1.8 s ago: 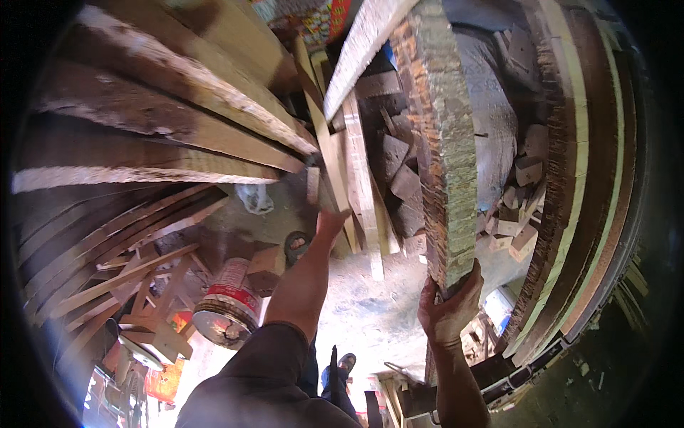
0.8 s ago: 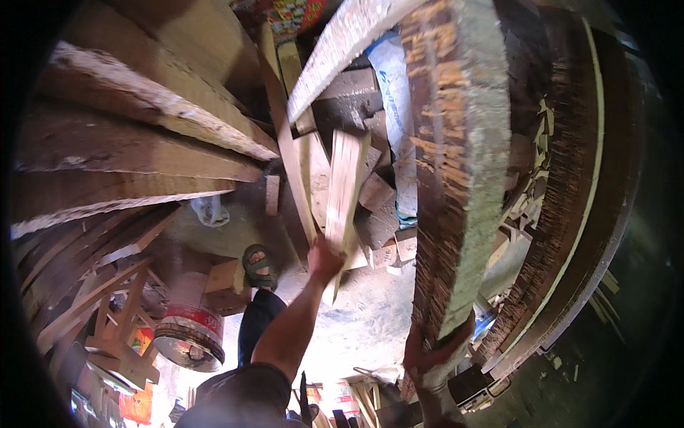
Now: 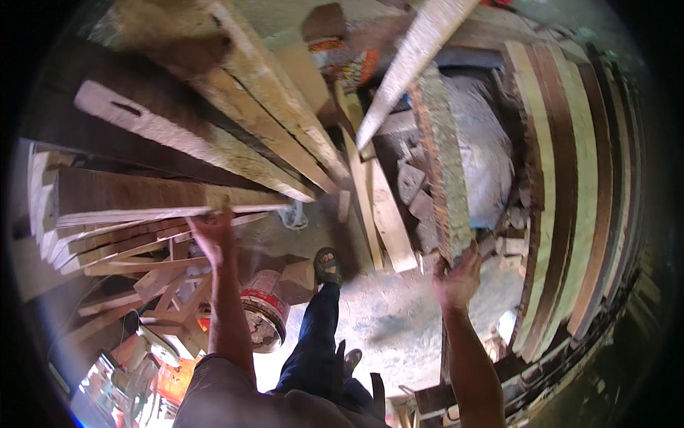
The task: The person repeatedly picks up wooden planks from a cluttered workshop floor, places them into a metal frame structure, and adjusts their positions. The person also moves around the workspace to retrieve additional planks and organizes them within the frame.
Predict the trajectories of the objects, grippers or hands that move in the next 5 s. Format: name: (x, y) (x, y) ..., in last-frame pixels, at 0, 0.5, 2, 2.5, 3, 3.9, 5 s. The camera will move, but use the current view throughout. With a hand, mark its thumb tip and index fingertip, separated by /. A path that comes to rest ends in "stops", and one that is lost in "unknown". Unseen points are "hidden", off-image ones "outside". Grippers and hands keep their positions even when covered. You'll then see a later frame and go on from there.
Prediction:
squared wooden beam: (171, 198) (191, 163) stops
thin wooden slat: (361, 198) (361, 198) (361, 198) (361, 198) (355, 187) (339, 68) hidden
left hand: (226, 205)/(200, 199) (271, 232)/(262, 219) (303, 321)/(299, 311) (352, 251)/(349, 245) (378, 235)/(373, 229) (329, 100)/(335, 95) (287, 27)/outside
right hand: (446, 259)/(477, 239) (445, 258)/(476, 240) (444, 256)/(476, 237) (448, 263)/(479, 245) (451, 276)/(485, 254) (442, 260)/(473, 241) (443, 260)/(474, 239)

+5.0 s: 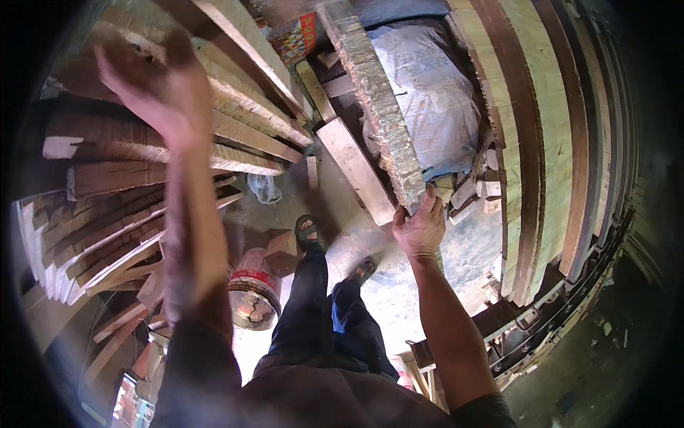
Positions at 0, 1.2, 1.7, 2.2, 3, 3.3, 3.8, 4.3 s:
left hand: (183, 37)/(130, 29) (275, 303)/(270, 290) (286, 331)/(279, 317) (270, 329)/(268, 328) (435, 339)/(440, 326) (446, 346)/(453, 332) (429, 350)/(431, 341) (423, 352)/(414, 351)
right hand: (405, 209)/(433, 184) (407, 205)/(434, 182) (407, 202)/(434, 178) (356, 325)/(362, 311) (399, 371)/(401, 368) (369, 375)/(366, 373) (451, 361)/(454, 356) (523, 319)/(529, 309)

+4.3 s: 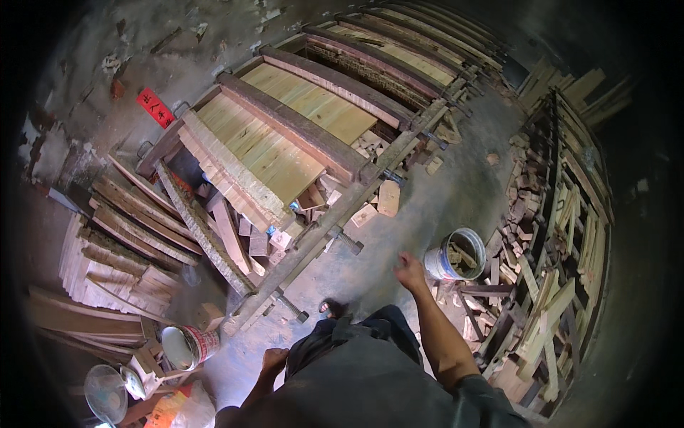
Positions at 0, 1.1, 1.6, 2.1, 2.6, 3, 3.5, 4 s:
dark square metal tube: (294, 123) (302, 141) (294, 134) (294, 139) (295, 141) (330, 159) (356, 211) (350, 220)
left hand: (288, 353)/(284, 358) (369, 375)/(362, 375) (360, 359)/(350, 360) (363, 372)/(358, 370) (352, 373)/(347, 371) (355, 371)/(349, 369) (313, 337)/(307, 335) (343, 270)/(336, 264)
right hand: (395, 267)/(400, 254) (394, 212)/(402, 194) (374, 194)/(378, 172) (377, 199)/(380, 181) (379, 197)/(381, 178) (427, 240)/(428, 214) (414, 227)/(415, 205) (409, 231)/(410, 209)

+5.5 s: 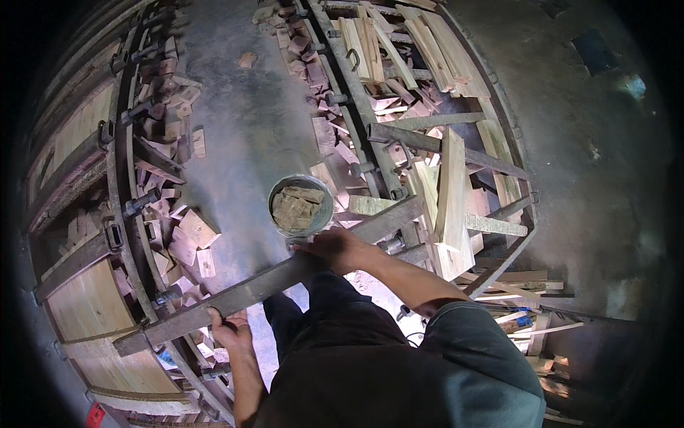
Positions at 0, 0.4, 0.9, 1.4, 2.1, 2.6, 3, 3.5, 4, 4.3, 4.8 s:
dark square metal tube: (273, 280) (301, 270) (291, 244) (216, 331) outside outside outside outside outside outside outside
left hand: (208, 308)/(215, 298) (301, 287)/(293, 275) (322, 240)/(326, 227) (276, 358)/(274, 347) outside outside outside outside outside outside outside
right hand: (332, 264)/(310, 249) (390, 239)/(373, 215) (419, 181)/(416, 166) (374, 312)/(369, 293) (383, 416)/(373, 410) outside outside outside outside outside (324, 425)/(320, 415)

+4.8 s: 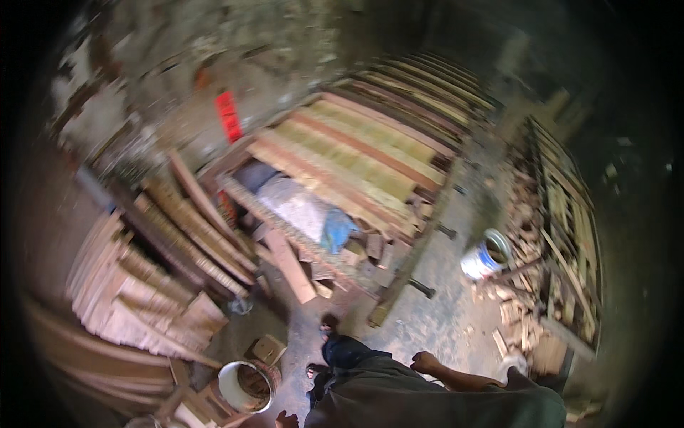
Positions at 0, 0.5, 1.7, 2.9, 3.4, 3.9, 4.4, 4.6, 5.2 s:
dark square metal tube: (395, 110) (395, 110) (395, 110) (394, 122) (419, 122) (444, 147) (445, 175) (442, 209) (393, 314)
left hand: (290, 406)/(282, 402) (367, 317)/(357, 306) (451, 187)/(441, 182) (415, 173)/(401, 173) (415, 169)/(401, 167) (450, 152)/(452, 154) (465, 170)/(466, 172) (465, 195)/(466, 197) (389, 311)/(391, 307)
right hand: (410, 369)/(413, 361) (467, 365)/(467, 358) (515, 220)/(513, 217) (439, 152)/(438, 141) (467, 154)/(463, 142) (518, 185)/(511, 171) (533, 216)/(522, 206) (539, 236)/(526, 230) (537, 276)/(510, 271)

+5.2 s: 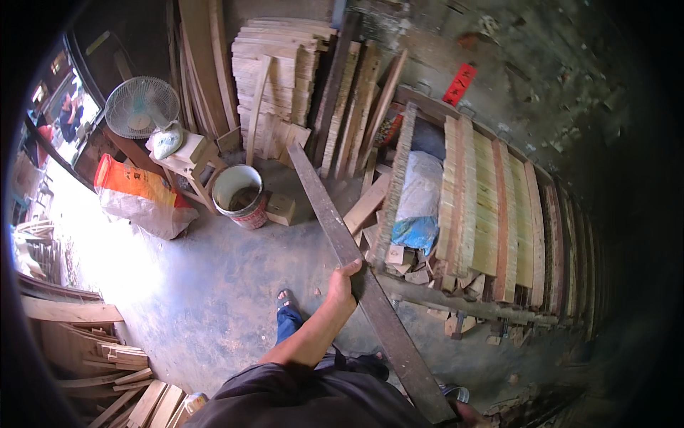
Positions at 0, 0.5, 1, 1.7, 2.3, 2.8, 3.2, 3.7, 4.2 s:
dark square metal tube: (358, 276) (310, 219) (315, 164) (356, 84) (348, 81) (349, 97) stops
left hand: (360, 261)/(365, 263) (332, 232)/(340, 235) (324, 170)/(330, 174) (336, 92)/(343, 96) (208, 189)/(209, 195) (224, 178)/(224, 180) (225, 196)/(225, 197) (268, 241)/(274, 236) (339, 334)/(351, 328)
right hand: outside/(442, 398) (362, 336)/(353, 321) (326, 166)/(314, 175) (354, 75)/(365, 74) (347, 62)/(356, 62) (323, 213)/(329, 217) (269, 335)/(276, 338) (280, 378)/(290, 374) (301, 399)/(308, 399)

